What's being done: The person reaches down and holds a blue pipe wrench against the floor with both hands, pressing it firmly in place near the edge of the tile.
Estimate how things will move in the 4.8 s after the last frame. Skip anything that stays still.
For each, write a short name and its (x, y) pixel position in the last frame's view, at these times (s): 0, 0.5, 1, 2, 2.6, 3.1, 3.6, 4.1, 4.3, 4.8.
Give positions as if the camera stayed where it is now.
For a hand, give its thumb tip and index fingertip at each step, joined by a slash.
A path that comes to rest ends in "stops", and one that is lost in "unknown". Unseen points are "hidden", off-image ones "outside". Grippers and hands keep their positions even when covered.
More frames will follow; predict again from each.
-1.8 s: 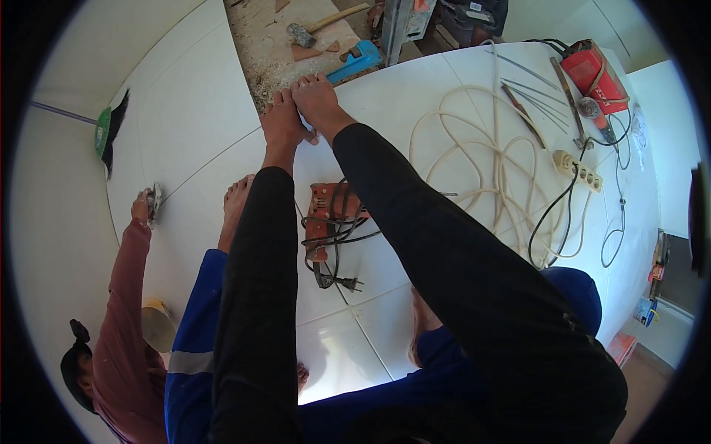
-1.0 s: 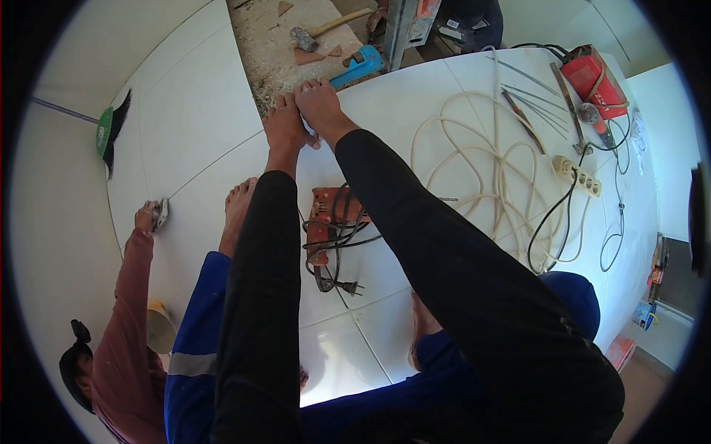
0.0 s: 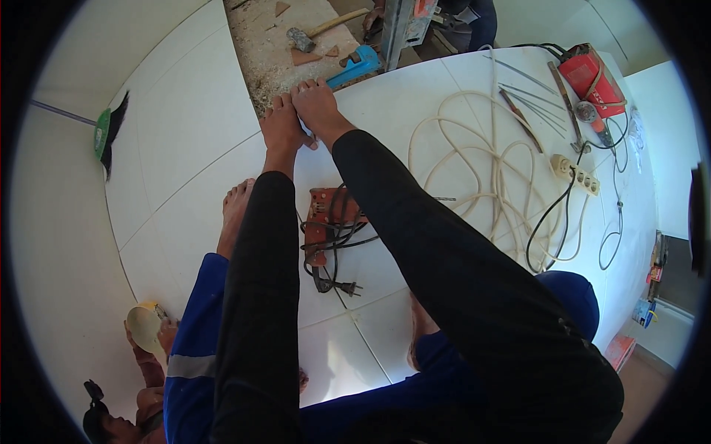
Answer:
left hand: (307, 144)/(289, 103) (305, 145)/(287, 104) (306, 145)/(288, 104) (306, 145)/(289, 102) (305, 144)/(287, 104) (304, 144)/(287, 103) (305, 143)/(287, 102) (296, 127)/(283, 102) (294, 126)/(283, 103) (302, 127)/(288, 103)

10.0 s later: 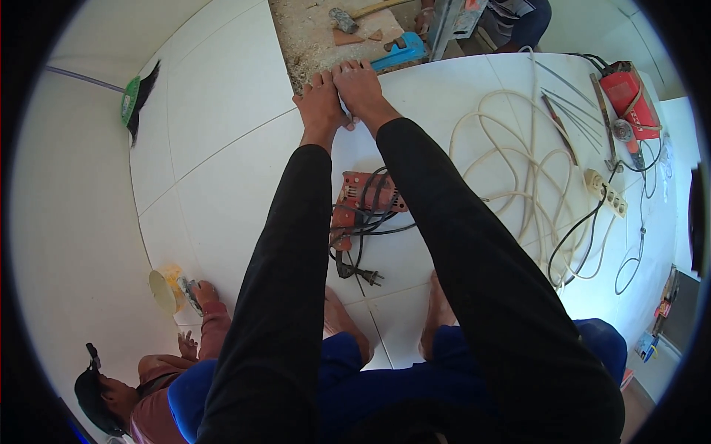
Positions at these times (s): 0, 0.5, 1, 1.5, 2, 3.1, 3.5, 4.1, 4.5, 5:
left hand: (345, 125)/(329, 80) (347, 126)/(330, 80) (347, 125)/(330, 82) (344, 124)/(329, 80) (342, 125)/(325, 84) (339, 103)/(326, 80) (341, 122)/(325, 80) stops

